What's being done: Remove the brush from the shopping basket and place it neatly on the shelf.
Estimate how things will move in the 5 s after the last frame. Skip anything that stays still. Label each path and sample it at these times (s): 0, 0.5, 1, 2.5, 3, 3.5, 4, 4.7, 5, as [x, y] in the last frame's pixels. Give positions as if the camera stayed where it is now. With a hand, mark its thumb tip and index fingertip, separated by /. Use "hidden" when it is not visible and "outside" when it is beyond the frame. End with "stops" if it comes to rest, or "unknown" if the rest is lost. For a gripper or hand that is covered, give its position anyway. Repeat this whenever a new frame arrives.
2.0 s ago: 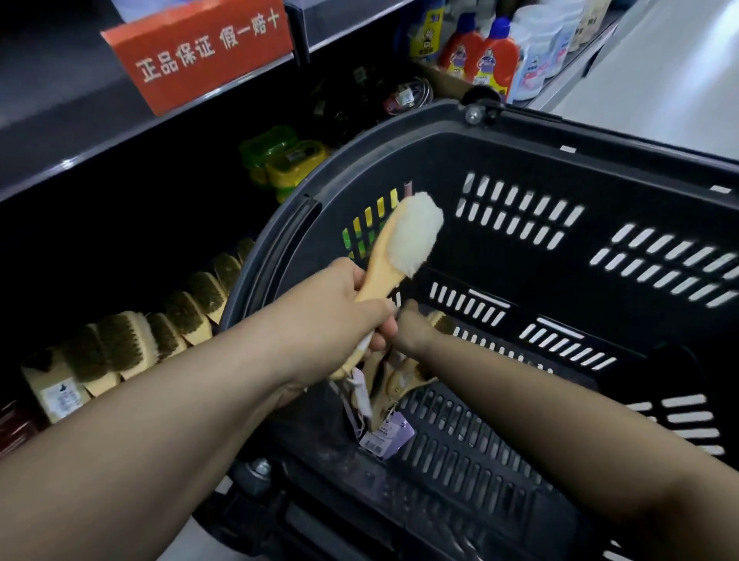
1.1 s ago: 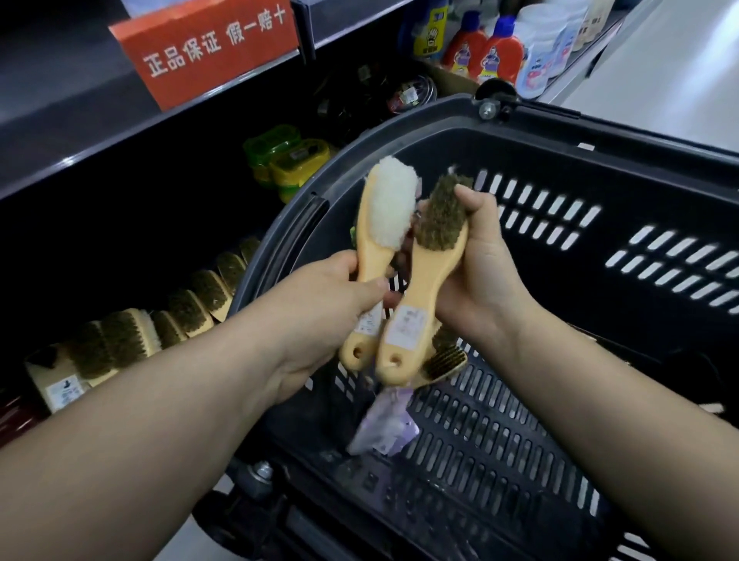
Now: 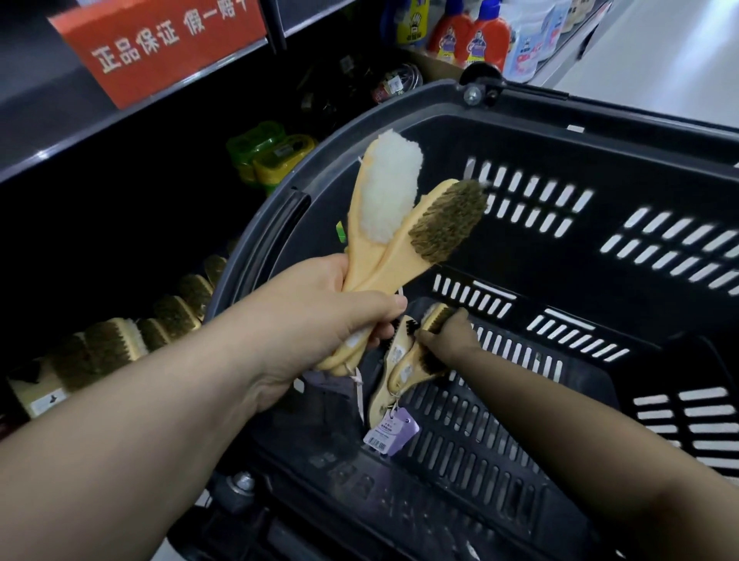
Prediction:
wooden brush with white fluffy pad: [372, 231] [356, 222] [343, 215] [344, 212] [347, 205] [362, 216] [355, 213] stops
wooden brush with olive bristles: [406, 257] [391, 249] [382, 238] [381, 224] [392, 200] [407, 264] [399, 266] stops
wooden brush with olive bristles: [418, 349] [410, 350] [425, 291] [414, 226] [422, 195] [411, 203] [404, 206] stops
flat wooden brush with black tuft: [390, 364] [390, 364] [390, 364] [387, 369] [445, 284] [431, 285] [418, 282] stops
wooden brush with dark bristles: [425, 370] [425, 370] [425, 370] [425, 370] [425, 370] [425, 370] [425, 370] [441, 373] [438, 353]
left hand: [405, 302]/[403, 296] [377, 283]/[387, 284] [386, 287]/[388, 264] [408, 267]/[383, 250] [415, 254]/[408, 261] [442, 321]/[424, 263] [432, 305]/[420, 263] [424, 306]/[409, 263] [422, 302]/[405, 259]
right hand: [414, 329]/[455, 315] [402, 345]/[440, 316] [418, 283]/[412, 274] [385, 354]/[419, 307] [463, 199]/[433, 200] [448, 186]/[417, 195] [430, 205]/[394, 219] [458, 385]/[450, 346] [463, 363]/[459, 337]

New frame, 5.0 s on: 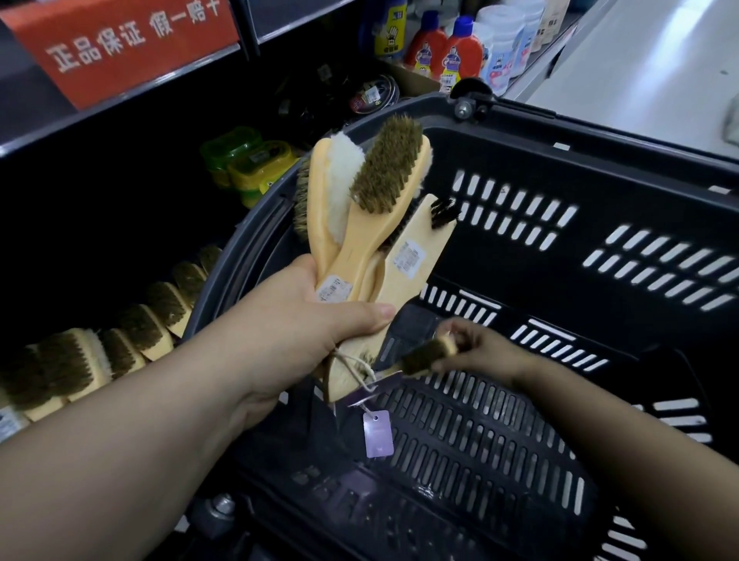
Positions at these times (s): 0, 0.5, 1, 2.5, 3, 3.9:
wooden brush with white fluffy pad: [328, 220] [320, 203] [64, 176] outside outside outside
wooden brush with olive bristles: [372, 278] [371, 259] [201, 231] outside [9, 459] [25, 462]
wooden brush with olive bristles: [369, 220] [364, 201] [139, 154] outside outside outside
flat wooden brush with black tuft: [393, 291] [395, 271] [229, 231] outside [34, 441] [170, 313]
wooden brush with dark bristles: [413, 361] [466, 289] [336, 154] [74, 378] [83, 381] outside
left hand: [394, 311]/[379, 268] [399, 288]/[378, 247] [221, 282]/[280, 236] outside [33, 473]/[63, 431] [47, 476]/[36, 450]
right hand: [438, 370]/[435, 344] [448, 200]/[418, 217] [401, 52]/[334, 121] [125, 379]/[127, 339] [129, 404]/[134, 344] [191, 340]/[176, 331]

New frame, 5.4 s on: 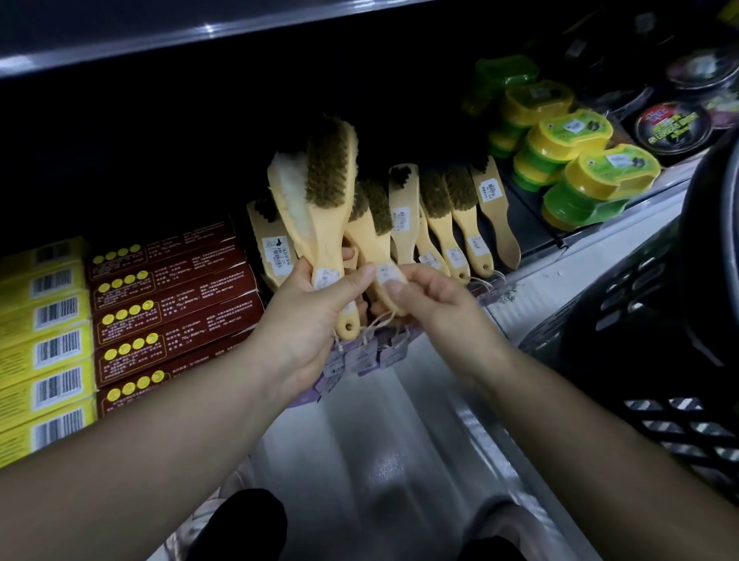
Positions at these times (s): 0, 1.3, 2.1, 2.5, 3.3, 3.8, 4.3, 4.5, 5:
wooden brush with white fluffy pad: [293, 220] [340, 246] [395, 234] [408, 245] [500, 200] [489, 205] [491, 204] [492, 210] [492, 210]
wooden brush with olive bristles: [374, 245] [437, 220] stops
wooden brush with olive bristles: [330, 220] [377, 255] [463, 206] [462, 215] stops
left hand: [374, 266]/[362, 249] [379, 272]/[393, 257] [415, 273]/[430, 260] [428, 288]/[434, 265] [419, 272]/[433, 251] [410, 307]/[422, 266] [409, 323]/[425, 265] [386, 306]/[399, 254] [331, 325]/[348, 283]
right hand: [386, 283]/[371, 279] [423, 242]/[414, 247] [475, 238]/[470, 212] [468, 246]/[472, 227] [500, 248]/[493, 235] [497, 242]/[503, 215] [472, 242]/[480, 217] [409, 277]/[408, 252] [428, 270]/[417, 227]

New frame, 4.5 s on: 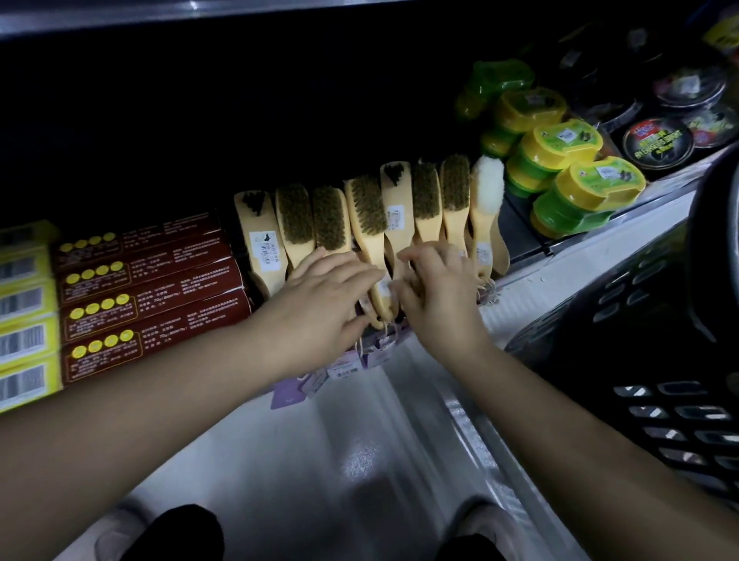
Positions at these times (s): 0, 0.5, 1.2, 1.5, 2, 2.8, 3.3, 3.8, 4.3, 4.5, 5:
left hand: [378, 308]/[393, 255] [321, 326]/[339, 284] [280, 328]/[299, 276] [223, 376]/[211, 271] [150, 399]/[87, 313] outside unknown
right hand: [401, 279]/[401, 254] [420, 272]/[411, 228] [420, 271]/[419, 239] [314, 301]/[315, 263] [227, 344]/[215, 280] outside outside outside outside outside outside

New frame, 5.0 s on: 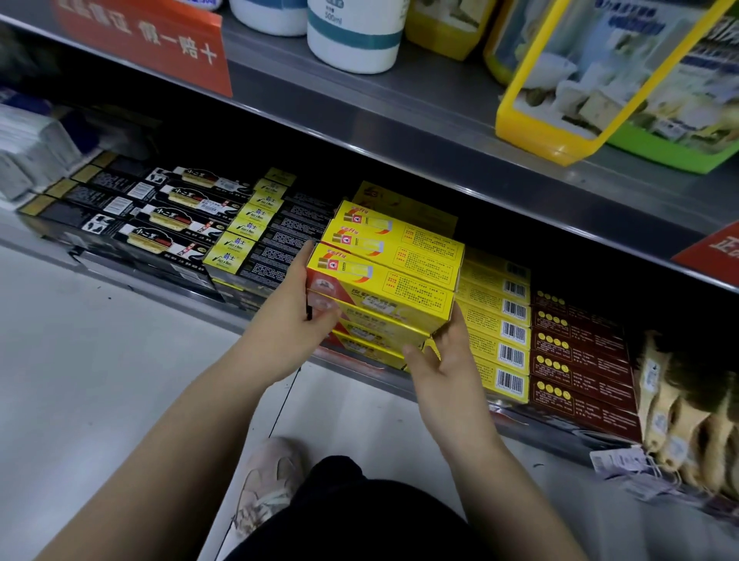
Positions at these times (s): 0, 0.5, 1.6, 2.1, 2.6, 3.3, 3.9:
left hand: [341, 305]/[318, 239] [343, 293]/[331, 254] [323, 347]/[323, 308] [240, 284]/[238, 260] [232, 278]/[224, 217] [273, 207]/[261, 172] [265, 196]/[256, 160]
right hand: [401, 338]/[445, 293] [422, 323]/[438, 304] [411, 360]/[412, 334] [391, 362]/[389, 358] [254, 329]/[259, 292] [269, 214]/[266, 178] [275, 191]/[273, 160]

